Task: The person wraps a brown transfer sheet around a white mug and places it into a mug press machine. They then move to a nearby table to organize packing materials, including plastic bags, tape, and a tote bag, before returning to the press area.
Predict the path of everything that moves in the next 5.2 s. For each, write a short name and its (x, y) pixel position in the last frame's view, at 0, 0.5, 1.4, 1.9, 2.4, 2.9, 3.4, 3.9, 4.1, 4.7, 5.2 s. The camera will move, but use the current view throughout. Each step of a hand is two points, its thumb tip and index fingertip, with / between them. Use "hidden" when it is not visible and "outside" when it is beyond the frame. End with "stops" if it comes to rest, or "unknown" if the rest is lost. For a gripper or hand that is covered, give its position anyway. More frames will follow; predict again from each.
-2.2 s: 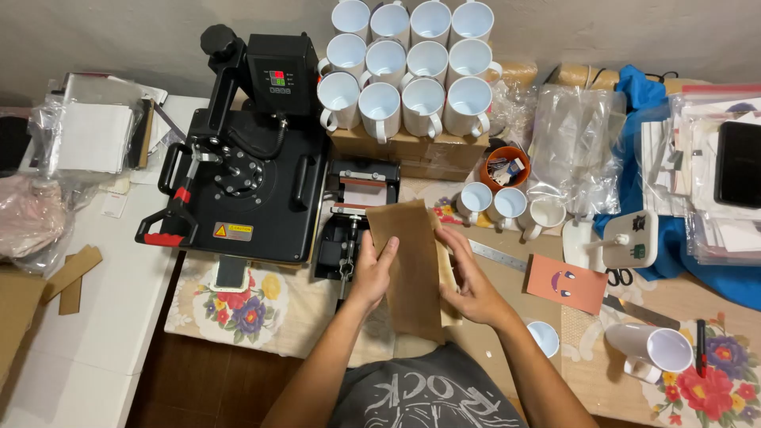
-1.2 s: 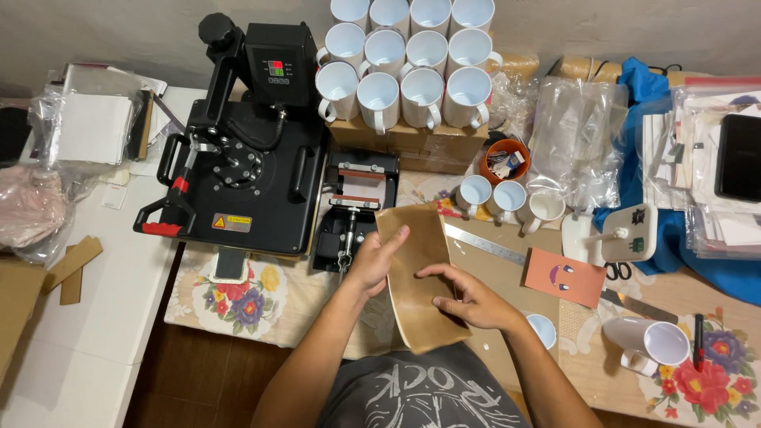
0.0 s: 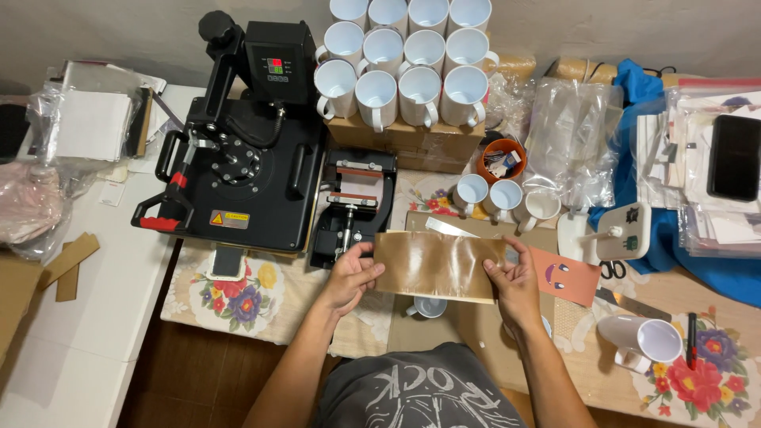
brown transfer sheet: (436, 266) (433, 283) (442, 265) stops
long metal ruler: (449, 228) (449, 228) (528, 213) (522, 191) (543, 181) (308, 344) outside outside outside (16, 304) (21, 306)
left hand: (383, 266)/(377, 247) (400, 267)/(396, 261) (438, 234)/(424, 217) (431, 230)/(428, 225) (370, 201)/(368, 201) (256, 377)/(236, 348) outside outside (116, 399)/(110, 392) (105, 310)/(95, 305) (95, 312)/(90, 312)
right hand: (489, 263)/(505, 240) (482, 280)/(500, 268) (494, 258)/(495, 248) (478, 249)/(478, 244) (506, 246)/(504, 234) (403, 287)/(399, 285) (230, 407)/(227, 392) (156, 391)/(124, 373) (179, 378)/(162, 354) (194, 309)/(194, 291) (206, 334)/(215, 315)

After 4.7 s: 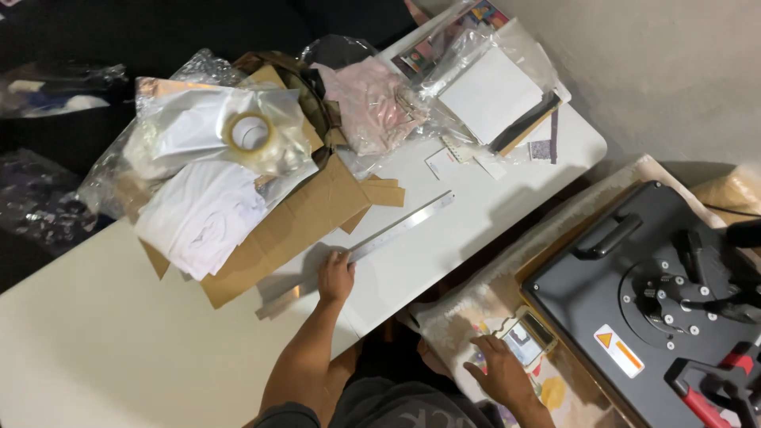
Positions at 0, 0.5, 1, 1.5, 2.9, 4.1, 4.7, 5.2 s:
long metal ruler: (359, 252) (349, 246) (358, 240) (385, 256) stops
left hand: (354, 263)/(350, 251) (344, 257)/(340, 251) (352, 253)/(343, 245) (521, 363)/(491, 311) unknown
right hand: (464, 364)/(471, 342) (449, 389)/(460, 371) outside outside outside outside outside outside

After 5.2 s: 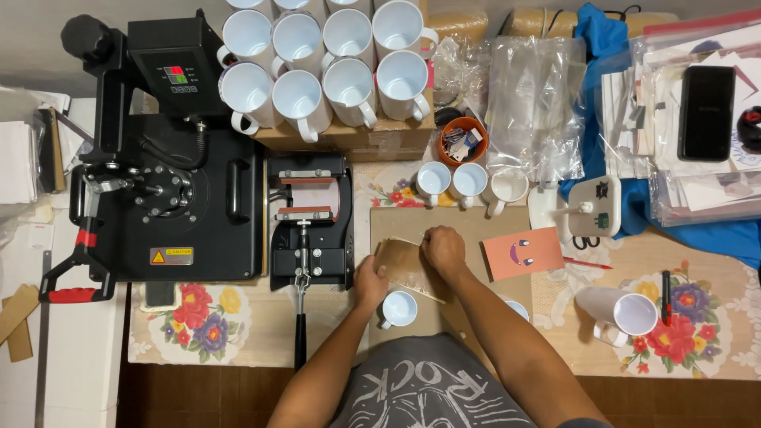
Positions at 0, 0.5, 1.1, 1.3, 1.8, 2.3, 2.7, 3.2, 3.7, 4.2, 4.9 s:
orange paper with printed face: (523, 253) (523, 253) (535, 246) (536, 242) (753, 284) (647, 268) stops
white mug: (398, 308) (398, 308) (398, 308) (398, 308) (398, 308) (398, 308) (398, 308) (398, 306) (415, 282) (489, 232) (480, 232)
white mug: (517, 311) (517, 311) (517, 311) (517, 311) (517, 311) (517, 311) (517, 311) (502, 285) (509, 234) (525, 239) (522, 239)
left hand: (383, 266)/(377, 259) (375, 267)/(374, 265) (373, 274)/(370, 266) (371, 276)/(368, 266) (371, 274)/(370, 271) (375, 268)/(374, 261) (374, 270)/(365, 264) (415, 334)/(383, 295) (428, 302)/(404, 269) (496, 250)/(475, 223) (490, 247)/(462, 219)
right hand: (427, 242)/(428, 243) (444, 234)/(451, 231) (487, 256)/(498, 236) (517, 269)/(522, 261) outside (639, 273)/(642, 258) (502, 323)/(525, 285) (493, 300)/(517, 266) (499, 248)/(525, 213) (515, 257)/(551, 226) (501, 241)/(538, 214)

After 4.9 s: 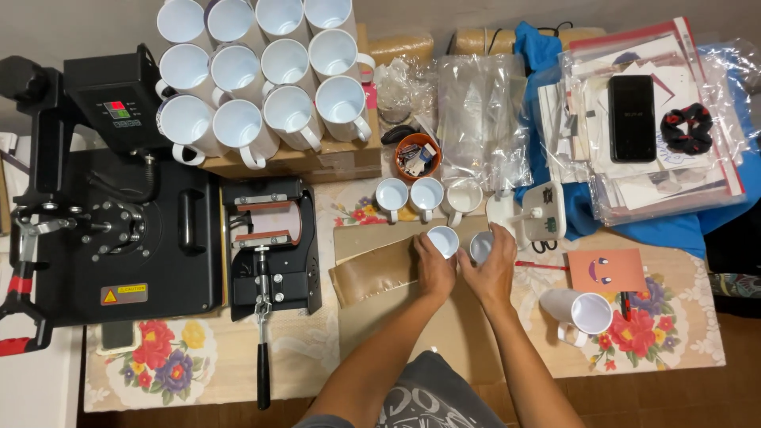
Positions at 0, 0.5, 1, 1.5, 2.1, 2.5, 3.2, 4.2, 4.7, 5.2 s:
brown transfer sheet: (375, 272) (367, 271) (378, 266) (377, 264) (372, 271) (367, 280) (369, 270) (349, 298) (343, 293) (353, 301)
white mug: (391, 196) (391, 196) (391, 196) (391, 196) (391, 196) (388, 196) (406, 287) (416, 273) (415, 279) (396, 293)
left hand: (453, 257)/(423, 232) (432, 270)/(405, 242) (350, 292)/(336, 279) (357, 291)/(332, 269) (342, 283)/(336, 270) (344, 289)/(344, 284) (344, 281)/(338, 276) (343, 293)/(355, 285) (324, 280)/(337, 271) (286, 282)/(336, 285)
right hand: (462, 251)/(492, 222) (463, 176)/(488, 163) (475, 152)/(490, 143) (424, 257)/(431, 237) (385, 238)/(394, 221) (383, 216)/(392, 218) (427, 295)/(427, 295) (440, 261)/(432, 255) (430, 257)/(409, 250) (435, 263)/(420, 278)

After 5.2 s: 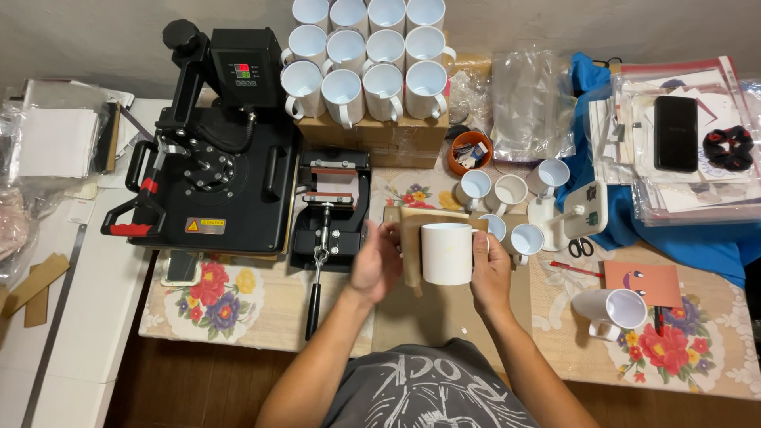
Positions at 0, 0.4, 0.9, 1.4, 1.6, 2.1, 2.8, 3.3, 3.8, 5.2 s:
brown transfer sheet: (415, 244) (417, 238) (437, 245) (426, 246) (424, 243) (420, 243) (444, 251) (427, 229) (434, 237) (416, 225)
white mug: (447, 253) (428, 253) (438, 255) (447, 244) (444, 241) (433, 235) (431, 233) (438, 219) (423, 208) (435, 209)
left hand: (359, 221)/(401, 230) (397, 228)/(436, 228) (408, 226)/(448, 220) (417, 241)/(434, 225) (427, 240)/(432, 223) (439, 255)/(419, 222) (445, 267)/(437, 210) (398, 219)/(419, 192) (426, 228)/(421, 207) (421, 227)/(431, 202)
right hand: (485, 233)/(468, 247) (429, 282)/(464, 230) (426, 297)/(473, 195) (431, 300)/(473, 210) (429, 279)/(453, 228) (450, 248)/(456, 234) (461, 221)/(467, 214) (461, 194)/(465, 193) (458, 214)/(467, 214) (431, 230)/(440, 212)

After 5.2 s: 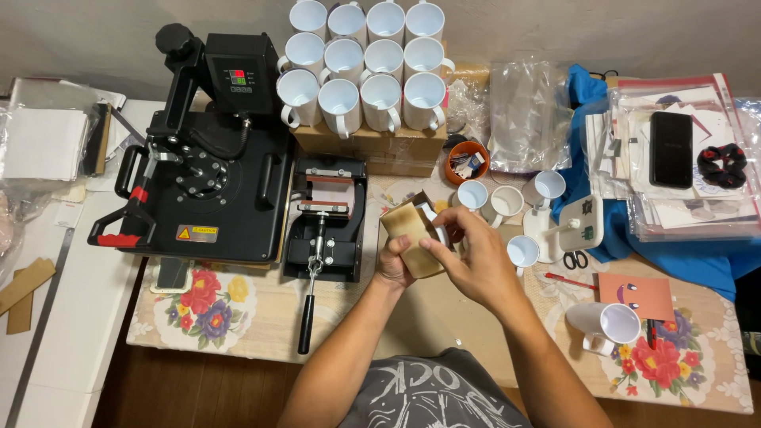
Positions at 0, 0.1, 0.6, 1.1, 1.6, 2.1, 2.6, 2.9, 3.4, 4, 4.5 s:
brown transfer sheet: (411, 238) (407, 239) (412, 244) (411, 249) (409, 250) (415, 247) (419, 250) (421, 241) (430, 233) stops
white mug: (430, 222) (426, 228) (429, 235) (432, 237) (427, 242) (435, 246) (433, 251) (435, 241) (445, 236) stops
left hand: (416, 240)/(427, 214) (405, 239)/(427, 208) (415, 237)/(433, 216) (414, 241)/(427, 222) (410, 240)/(427, 222) (419, 236)/(434, 228) (424, 250)/(449, 228) (420, 244)/(448, 225) (433, 240)/(452, 217) (435, 245)/(452, 214) (432, 249)/(454, 215)
right hand: (426, 244)/(436, 226) (429, 260)/(439, 219) (439, 254)/(441, 227) (441, 248)/(453, 225) (414, 291)/(435, 229) (412, 287)/(440, 242) (417, 293)/(457, 235) (413, 286)/(443, 228) (419, 270)/(454, 221) (436, 246)/(451, 248) (434, 249)/(455, 249)

